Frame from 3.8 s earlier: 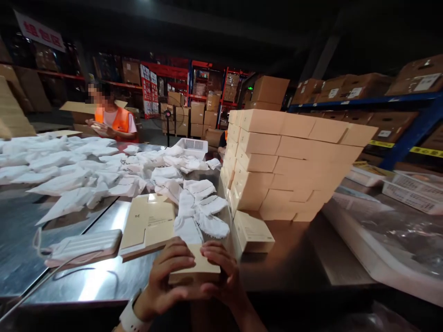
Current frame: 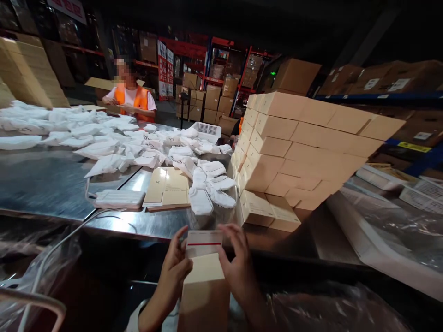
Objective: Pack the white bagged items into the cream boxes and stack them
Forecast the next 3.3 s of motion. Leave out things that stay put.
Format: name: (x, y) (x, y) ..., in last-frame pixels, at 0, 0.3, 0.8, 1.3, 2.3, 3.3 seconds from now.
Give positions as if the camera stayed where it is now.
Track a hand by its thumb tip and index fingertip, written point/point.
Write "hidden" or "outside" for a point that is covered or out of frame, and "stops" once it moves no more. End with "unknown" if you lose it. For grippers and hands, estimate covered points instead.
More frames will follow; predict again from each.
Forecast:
cream cardboard box: (205, 288) (210, 299) (217, 293) (213, 288) (206, 290) (167, 247)
left hand: (195, 259)/(190, 228) (205, 272)/(208, 240) (207, 269)/(204, 238) (195, 277)/(201, 270) (199, 295)/(210, 292) (145, 241)/(145, 230)
right hand: (218, 242)/(216, 229) (207, 245)/(198, 248) (235, 237)/(231, 242) (259, 274)/(263, 258) (216, 301)/(212, 280) (203, 204)/(203, 205)

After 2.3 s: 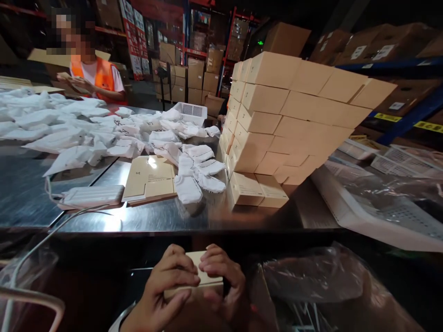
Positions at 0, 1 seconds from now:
cream cardboard box: (196, 284) (154, 242)
left hand: (189, 288)/(201, 285) (125, 241)/(127, 228)
right hand: (206, 296)/(201, 274) (189, 193)/(190, 194)

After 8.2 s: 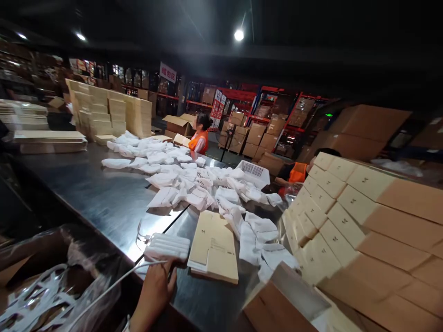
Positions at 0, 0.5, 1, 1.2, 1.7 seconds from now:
cream cardboard box: hidden (286, 319) outside outside (272, 330)
left hand: (173, 267)/(177, 261) outside/(251, 284) outside/(307, 323) outside/(298, 325) outside/(265, 304)

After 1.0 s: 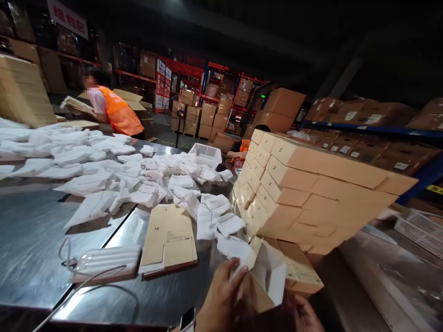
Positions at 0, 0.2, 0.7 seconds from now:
cream cardboard box: (262, 279) (251, 281) (225, 286)
left hand: (242, 298)/(248, 269) (248, 314)/(242, 274) (222, 314)/(219, 269)
right hand: (286, 287)/(281, 283) (269, 279)/(260, 270) (253, 282)/(253, 252)

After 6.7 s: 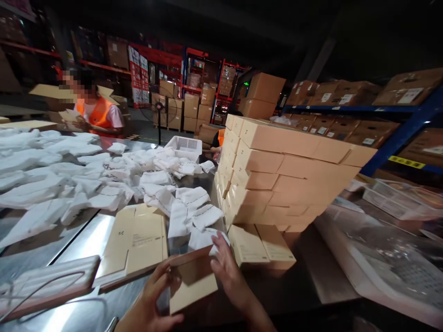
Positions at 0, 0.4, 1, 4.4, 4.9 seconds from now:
cream cardboard box: (192, 280) (189, 277) (189, 273) (299, 248) (299, 248)
right hand: (217, 266)/(218, 239) (192, 301)/(203, 250) (194, 302)/(196, 281) unknown

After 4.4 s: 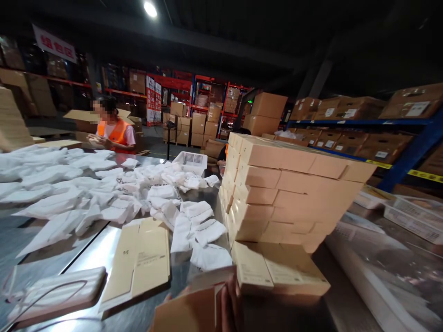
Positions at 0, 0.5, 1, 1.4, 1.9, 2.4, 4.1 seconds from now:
cream cardboard box: hidden (190, 326) outside outside outside outside outside

